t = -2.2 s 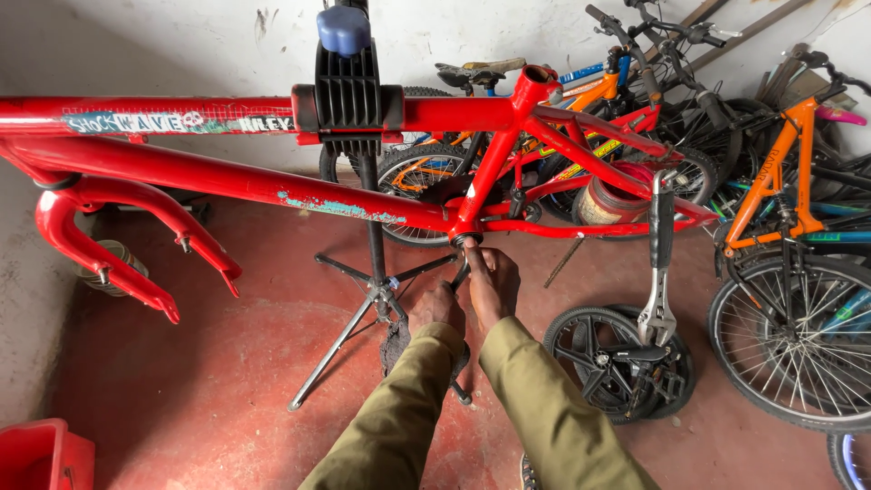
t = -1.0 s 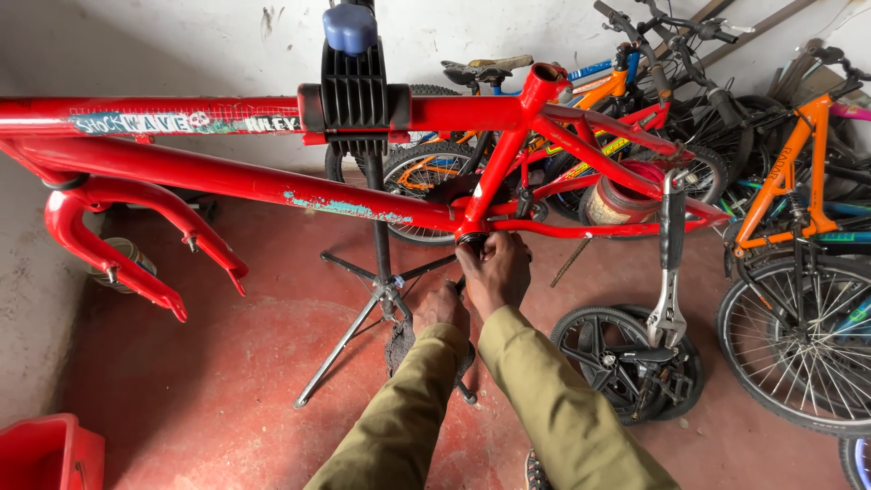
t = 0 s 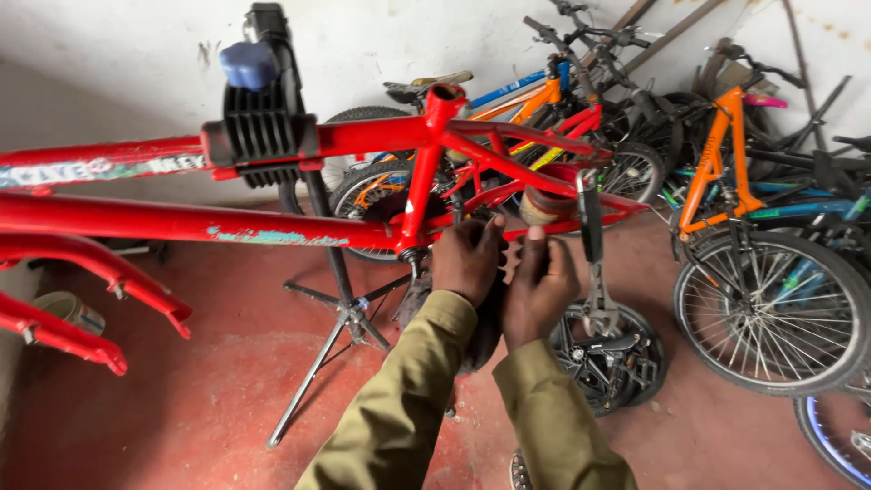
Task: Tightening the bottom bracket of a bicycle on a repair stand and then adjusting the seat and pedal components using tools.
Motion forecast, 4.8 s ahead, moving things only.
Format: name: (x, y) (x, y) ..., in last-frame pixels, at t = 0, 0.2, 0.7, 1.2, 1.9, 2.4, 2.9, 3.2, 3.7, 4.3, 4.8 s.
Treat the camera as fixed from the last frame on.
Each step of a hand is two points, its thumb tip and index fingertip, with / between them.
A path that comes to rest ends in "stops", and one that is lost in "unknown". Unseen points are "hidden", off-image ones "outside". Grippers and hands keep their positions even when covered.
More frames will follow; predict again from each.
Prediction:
adjustable wrench: (595, 256) (591, 241) (619, 226) (503, 287) (451, 315) (457, 296) (420, 294) (417, 294) (429, 283) (429, 285) (455, 272)
gray and maroon rag: (470, 327) (526, 323) (546, 334) (472, 401) (405, 386) (404, 375) (382, 375) (383, 376) (349, 384) (348, 375) (338, 366)
black bicycle crank arm: (414, 276) (414, 276) (414, 276) (415, 280) (405, 287) (412, 287) (403, 288) stops
left hand: (503, 217)/(503, 244) (546, 204)/(548, 222) (598, 224)/(589, 215) (425, 274)/(440, 294) (400, 284)/(393, 293) (410, 293)/(407, 290) (403, 290)/(401, 292) (401, 291)/(400, 295) (397, 294)/(396, 296) stops
right hand: (536, 231)/(525, 243) (569, 234)/(609, 228) (603, 230)/(612, 231) (526, 279)/(516, 248) (445, 312)/(447, 327) (446, 282)/(450, 300) (418, 287)/(409, 283) (416, 286)/(407, 278) (422, 275)/(416, 276) (424, 278)/(424, 293) (446, 279)/(450, 268)

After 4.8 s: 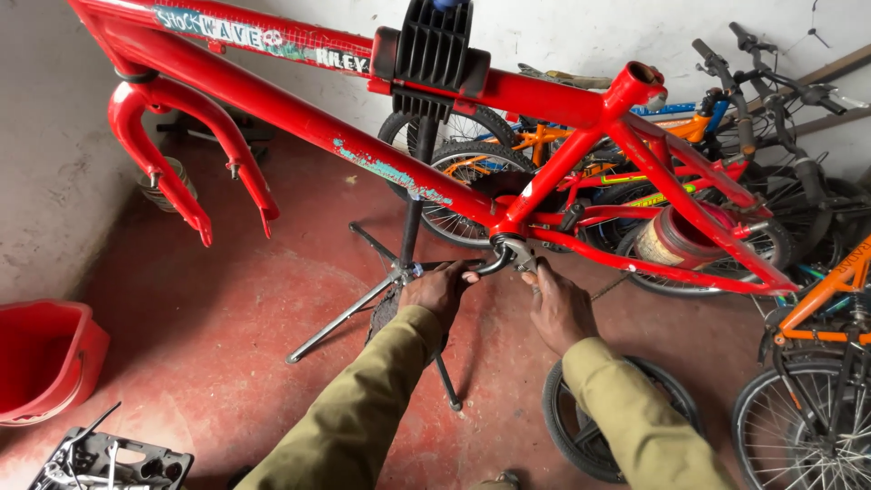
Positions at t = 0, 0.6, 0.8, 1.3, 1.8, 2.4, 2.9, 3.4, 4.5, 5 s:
adjustable wrench: (535, 276) (541, 290) (550, 304) (526, 325) (538, 287) (521, 274) (518, 277) (537, 272) (504, 287) (515, 292)
gray and maroon rag: (391, 320) (383, 325) (416, 305) (459, 306) (432, 326) (440, 323) (433, 320) (407, 307) (397, 314) (417, 315)
black bicycle crank arm: (483, 269) (483, 269) (498, 258) (502, 262) (500, 267) (497, 270) (496, 270) (488, 267) stops
left hand: (477, 271)/(466, 282) (480, 275)/(468, 277) (522, 263)/(497, 267) (506, 240)/(501, 291) (516, 272)/(502, 283) (516, 272)/(495, 286) (512, 270)/(495, 282) (501, 275)/(478, 282) (497, 281)/(471, 281) (506, 274)/(476, 283)
right hand: (526, 279)/(533, 270) (539, 288)/(543, 302) (540, 274)/(540, 298) (522, 294)/(515, 305) (532, 281)/(532, 300) (519, 272)/(517, 283) (511, 277)/(512, 290) (514, 270)/(524, 265) (487, 281)/(480, 293) (513, 277)/(500, 281)

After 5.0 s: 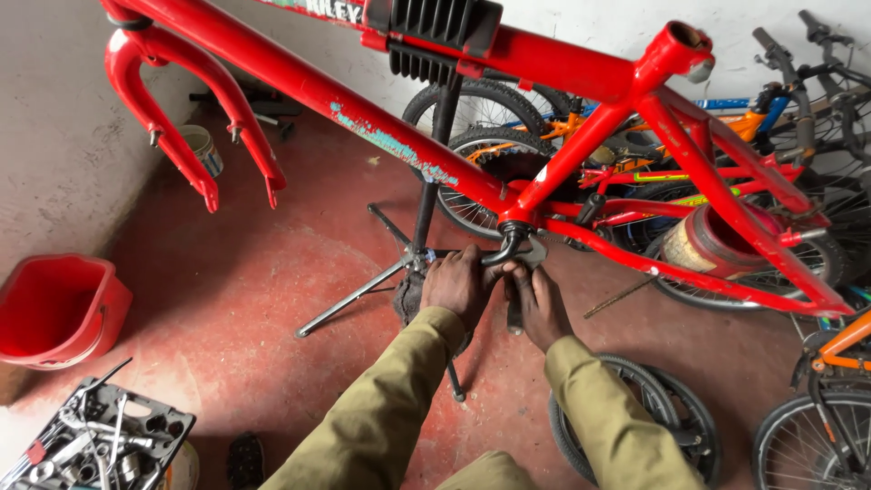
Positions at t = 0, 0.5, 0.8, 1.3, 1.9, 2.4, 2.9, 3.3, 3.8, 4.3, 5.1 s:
adjustable wrench: (519, 283) (513, 277) (511, 280) (511, 277) (510, 269) (515, 265) (530, 263) (536, 260) (553, 251) (552, 272) (552, 335)
gray and maroon rag: (411, 299) (405, 306) (408, 307) (409, 307) (411, 307) (410, 309) (414, 288) (404, 282) (394, 269) (377, 262) (461, 322)
black bicycle crank arm: (491, 259) (489, 267) (489, 269) (489, 269) (489, 268) (491, 268) (489, 259) (485, 256) stops
left hand: (509, 263)/(478, 271) (506, 265)/(480, 276) (505, 264)/(481, 274) (510, 266)/(480, 274) (505, 268)/(480, 269) (508, 268)/(483, 272) (513, 266)/(487, 273) (515, 264)/(487, 276) (480, 247)/(466, 252) (496, 263)/(464, 248) (476, 252)/(464, 270)
right hand: (518, 267)/(504, 271) (512, 268)/(504, 279) (512, 270)/(502, 283) (512, 268)/(503, 271) (510, 261)/(500, 260) (519, 262)/(508, 263) (520, 252)/(520, 237) (505, 255)/(525, 242) (537, 267)/(571, 243) (535, 280)/(557, 280) (546, 293)/(546, 321)

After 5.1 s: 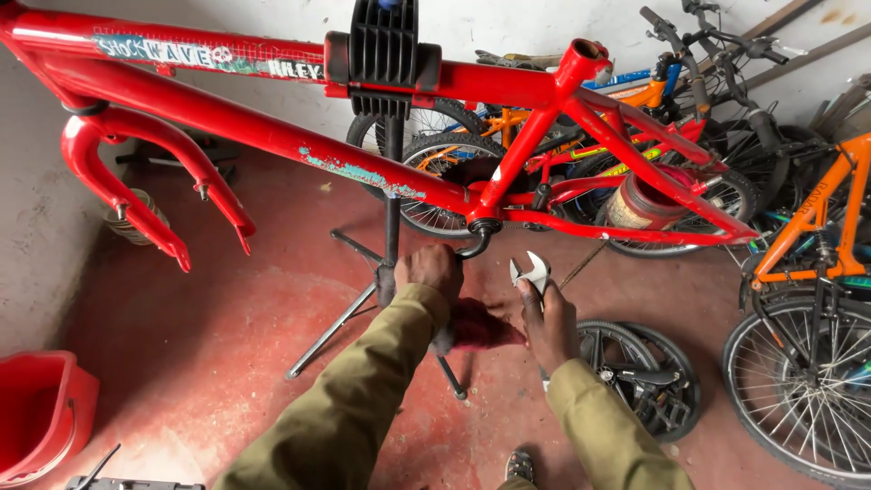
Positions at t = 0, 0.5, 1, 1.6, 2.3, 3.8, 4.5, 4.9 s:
adjustable wrench: (539, 313) (503, 339) (478, 357) (385, 263) (366, 215) (340, 225) (355, 223) (356, 218)
gray and maroon rag: (456, 321) (467, 341) (459, 380) (376, 318) (370, 273) (332, 250) (307, 214) (364, 260)
black bicycle crank arm: (465, 253) (477, 254) (470, 259) (470, 259) (530, 256) (460, 222) (466, 203) (533, 253)
left hand: (455, 256)/(448, 274) (491, 256)/(481, 272) (507, 322)/(489, 324) (393, 270)/(377, 237) (395, 178)/(387, 169) (380, 198)/(367, 181) (393, 179)/(373, 172) (392, 180)/(373, 172)
right hand: (526, 278)/(531, 302) (470, 311)/(488, 305) (466, 337)/(469, 326) (447, 273)/(449, 266) (504, 255)/(510, 252) (488, 228)/(470, 223) (456, 207)/(483, 190) (572, 248)/(561, 254)

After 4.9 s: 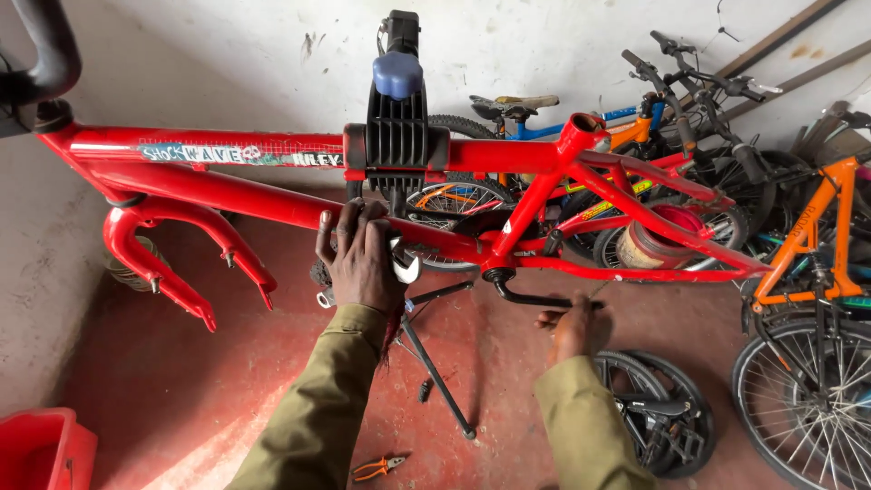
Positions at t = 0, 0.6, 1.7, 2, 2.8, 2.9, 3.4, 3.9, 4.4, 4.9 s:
adjustable wrench: (373, 279) (367, 279) (370, 280) (370, 283) (371, 286) (372, 286) (417, 275) (508, 346) (521, 316) (530, 310)
gray and maroon rag: (381, 320) (373, 336) (388, 327) (387, 328) (388, 332) (391, 334) (435, 353) (484, 400) (453, 365) (459, 356)
black bicycle crank arm: (542, 301) (449, 297) (533, 306) (545, 305) (500, 307) stops
left hand: (406, 240)/(388, 235) (399, 242)/(385, 235) (399, 241)/(384, 234) (399, 242)/(386, 240) (400, 247)/(387, 235) (391, 253)/(387, 228) (416, 292)/(420, 257) (542, 371)/(511, 305) (442, 390)/(429, 341) (459, 377)/(433, 319)
right hand: (579, 293)/(569, 299) (413, 297)/(411, 305) (582, 317)/(560, 310) (601, 310)/(580, 301) (470, 353)/(487, 335) (478, 356)/(485, 338) (474, 355)/(464, 338) (495, 386)/(486, 370) (489, 331)/(489, 303) (502, 332)/(505, 334)

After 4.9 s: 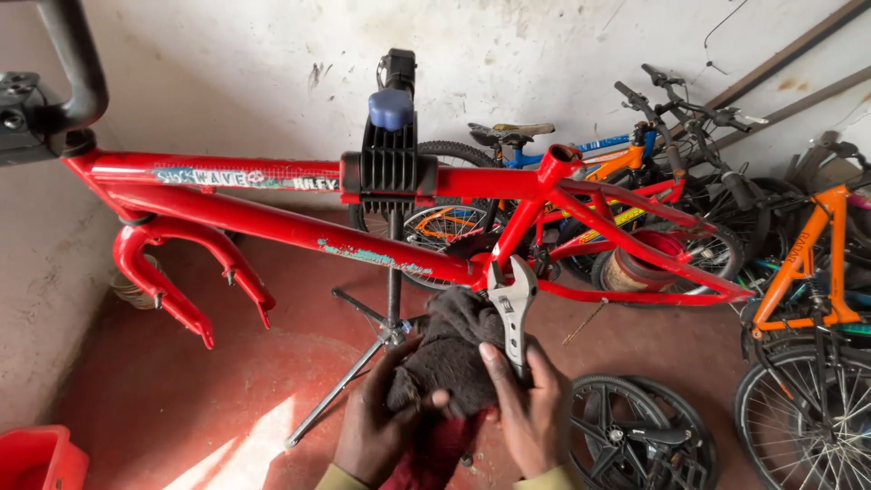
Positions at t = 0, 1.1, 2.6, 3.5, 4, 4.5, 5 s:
adjustable wrench: (514, 331) (626, 164) (825, 140) (525, 334) outside outside outside
gray and maroon rag: (446, 374) (557, 220) (716, 220) (656, 242) hidden hidden hidden
left hand: (445, 394)/(423, 338) (597, 180)/(552, 135) (716, 162)/(726, 78) (473, 357)/(477, 355) outside outside outside
right hand: (487, 351)/(491, 354) (619, 203)/(622, 175) (758, 157)/(769, 141) (506, 346)/(507, 368) outside outside outside

